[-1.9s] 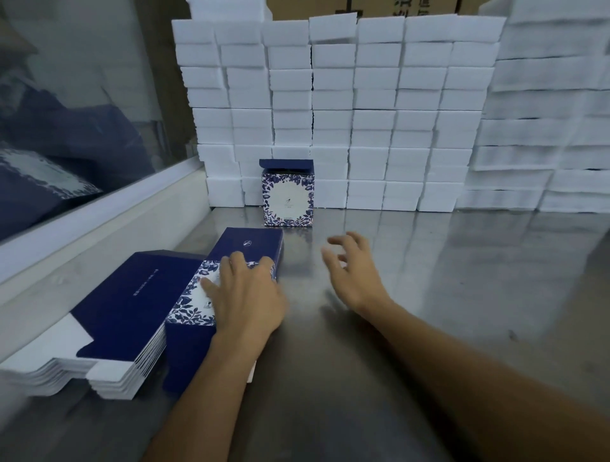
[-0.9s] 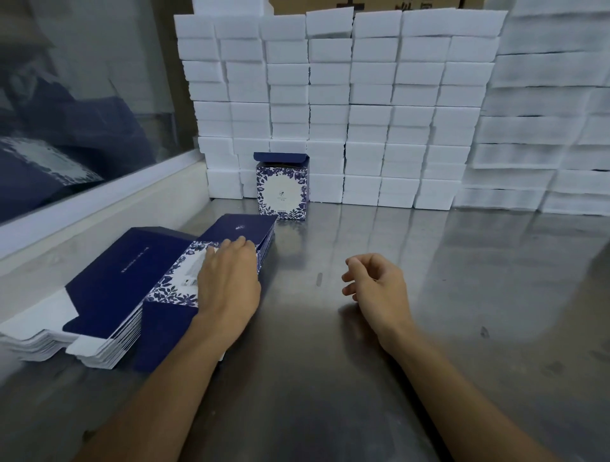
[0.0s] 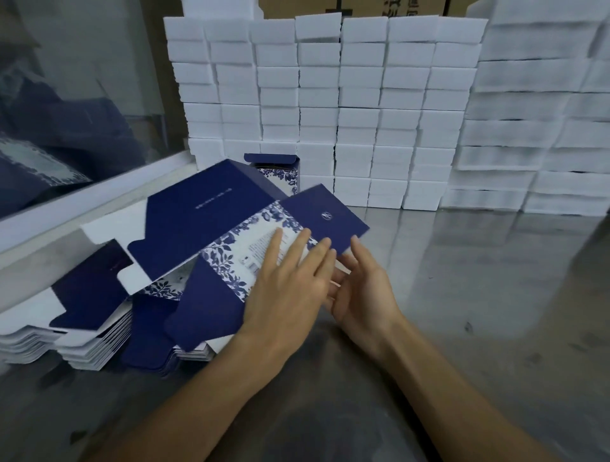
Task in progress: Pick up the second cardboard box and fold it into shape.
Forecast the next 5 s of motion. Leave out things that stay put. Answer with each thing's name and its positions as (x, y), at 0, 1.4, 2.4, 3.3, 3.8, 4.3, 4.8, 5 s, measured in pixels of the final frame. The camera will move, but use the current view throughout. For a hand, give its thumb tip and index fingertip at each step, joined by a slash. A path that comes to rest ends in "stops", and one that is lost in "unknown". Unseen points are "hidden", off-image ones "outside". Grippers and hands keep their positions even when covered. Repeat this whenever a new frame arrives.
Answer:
navy floral cardboard box: (219, 248) (345, 249) (337, 256) (317, 239) (334, 237) (324, 227) (329, 224) (341, 227)
left hand: (309, 277)/(328, 236) (279, 226)/(312, 230) (282, 273)/(299, 232) (292, 239)/(297, 245) (278, 235)/(291, 246) (267, 230)/(285, 238) (286, 233)/(306, 235) (292, 239)/(312, 247)
right hand: (345, 239)/(315, 245) (431, 226)/(372, 228) (392, 255)/(383, 247) (350, 244)/(349, 213) (429, 227)/(437, 232) (387, 263)/(359, 230) (363, 246)/(359, 242) (368, 247)/(375, 235)

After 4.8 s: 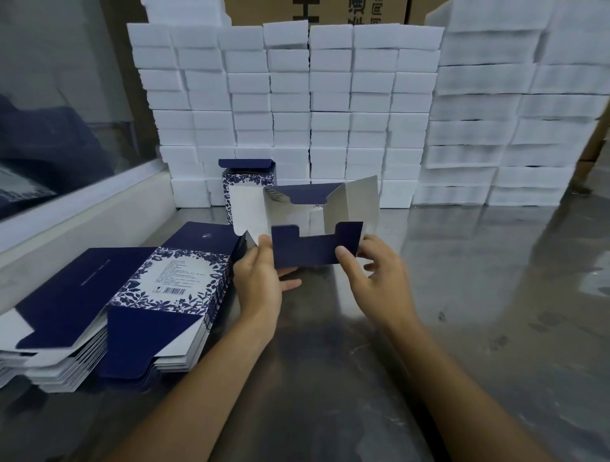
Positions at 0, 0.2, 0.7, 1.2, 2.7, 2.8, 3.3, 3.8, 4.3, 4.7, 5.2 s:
navy floral cardboard box: (305, 227) (317, 229) (307, 233) (309, 226) (314, 232) (314, 232) (322, 241) (320, 246) (309, 245) (309, 246) (319, 254)
left hand: (264, 238)/(284, 239) (270, 243)/(290, 250) (273, 253)/(276, 265) (287, 252)/(296, 278) (290, 255)/(296, 280) (292, 254)/(294, 281) (308, 252)/(288, 220) (294, 237)/(292, 253) (289, 238)/(280, 264) (287, 240)/(278, 262) (254, 240)/(292, 235)
right hand: (340, 246)/(336, 242) (344, 247)/(350, 234) (342, 254)/(347, 255) (311, 264)/(310, 292) (367, 247)/(361, 277) (366, 246)/(360, 276) (374, 231)/(359, 209) (352, 240)/(353, 233) (341, 259)/(340, 259) (337, 283)/(340, 268) (356, 238)/(352, 233)

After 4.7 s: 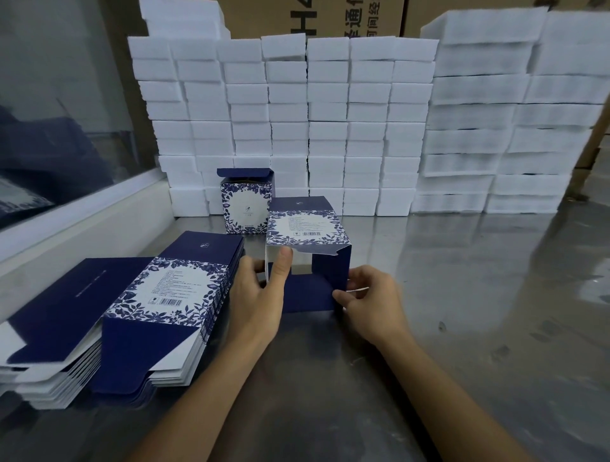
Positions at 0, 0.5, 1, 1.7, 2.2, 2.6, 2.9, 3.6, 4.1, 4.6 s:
navy floral cardboard box: (307, 255) (317, 264) (313, 267) (319, 262) (314, 264) (311, 254) (312, 255) (314, 259) (312, 264) (317, 233)
left hand: (284, 250)/(275, 272) (251, 250)/(290, 245) (276, 255)/(268, 275) (298, 297)/(273, 314) (278, 254)/(282, 238) (286, 259)/(289, 250) (287, 257)/(289, 251) (304, 272)/(285, 238) (301, 285)/(260, 238) (281, 255)/(283, 239)
right hand: (335, 292)/(339, 278) (354, 248)/(350, 242) (345, 250)/(344, 253) (351, 246)/(349, 250) (359, 246)/(346, 246) (308, 265)/(301, 254) (311, 259)/(307, 254) (347, 252)/(343, 247) (319, 281)/(349, 242) (353, 255)/(358, 249)

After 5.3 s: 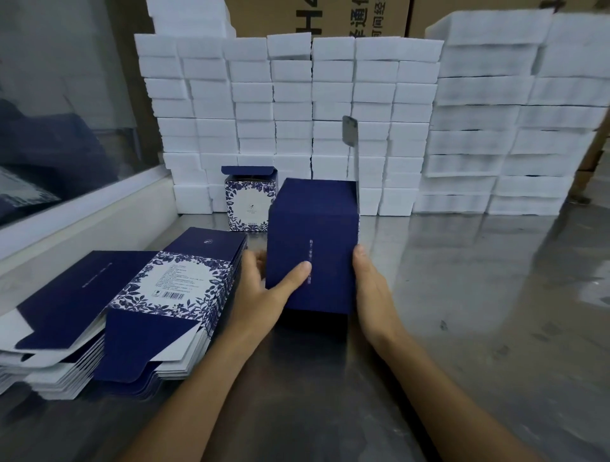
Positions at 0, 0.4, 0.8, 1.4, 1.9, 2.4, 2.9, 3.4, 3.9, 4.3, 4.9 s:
navy floral cardboard box: (313, 252) (319, 260) (320, 255) (312, 255) (310, 251) (331, 259) (314, 263) (319, 263) (324, 262) (334, 266) (318, 263)
left hand: (314, 268)/(282, 252) (320, 290)/(284, 269) (320, 307)/(281, 222) (319, 305)/(283, 224) (323, 301)/(278, 223) (330, 282)/(299, 218) (257, 240)/(266, 259) (276, 247)/(284, 269) (303, 263)/(290, 280) (289, 253)/(290, 241) (282, 257)/(274, 250)
right hand: (357, 241)/(329, 245) (370, 250)/(350, 267) (380, 243)/(365, 269) (349, 262)/(345, 295) (336, 260)/(321, 299) (373, 229)/(354, 236) (361, 239)/(354, 238) (354, 238)/(359, 230) (361, 232)/(363, 231) (388, 229)/(370, 244) (357, 246)/(345, 251)

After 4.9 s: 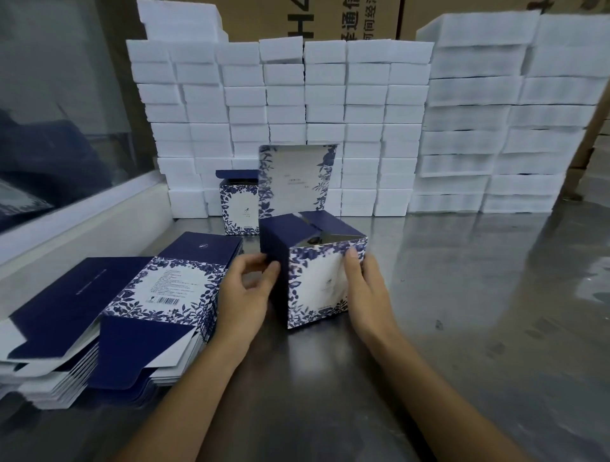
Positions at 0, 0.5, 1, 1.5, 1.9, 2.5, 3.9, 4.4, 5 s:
navy floral cardboard box: (313, 265) (320, 274) (311, 271) (314, 273) (313, 270) (313, 271) (301, 280) (304, 290) (312, 277)
left hand: (276, 260)/(269, 253) (287, 259)/(284, 254) (306, 267)/(271, 218) (289, 256)/(289, 239) (292, 257)/(295, 246) (277, 251)/(282, 243) (246, 240)/(248, 229) (250, 239)/(264, 211) (291, 261)/(294, 245)
right hand: (352, 247)/(340, 253) (341, 246)/(337, 238) (369, 235)/(352, 242) (331, 248)/(328, 236) (310, 256)/(304, 251) (340, 251)/(339, 241) (295, 302)/(363, 218) (334, 251)/(343, 225) (323, 253)/(322, 245)

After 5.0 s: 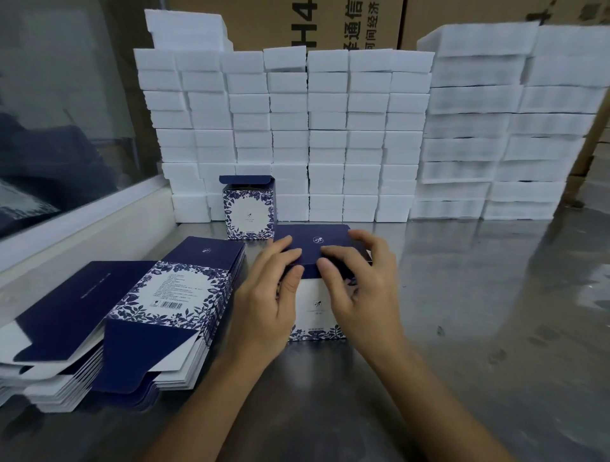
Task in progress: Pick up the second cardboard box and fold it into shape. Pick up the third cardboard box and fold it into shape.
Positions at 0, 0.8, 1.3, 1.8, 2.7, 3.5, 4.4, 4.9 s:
navy floral cardboard box: (315, 283) (316, 280) (315, 278) (312, 244) (287, 202) stops
navy floral cardboard box: (133, 296) (133, 296) (133, 296) (133, 296) (133, 296) (134, 311) (224, 265) (282, 268)
left hand: (294, 266)/(297, 250) (286, 259)/(295, 253) (283, 259)/(288, 248) (287, 268)/(280, 246) (246, 290)/(223, 271) (216, 273)/(189, 274) (311, 301)/(325, 260) (322, 290)/(319, 264)
right hand: (325, 259)/(324, 251) (334, 258)/(333, 258) (358, 259)/(349, 251) (313, 274)/(312, 230) (274, 253)/(280, 251) (343, 283)/(337, 290) (324, 261)/(299, 272) (362, 268)/(347, 274)

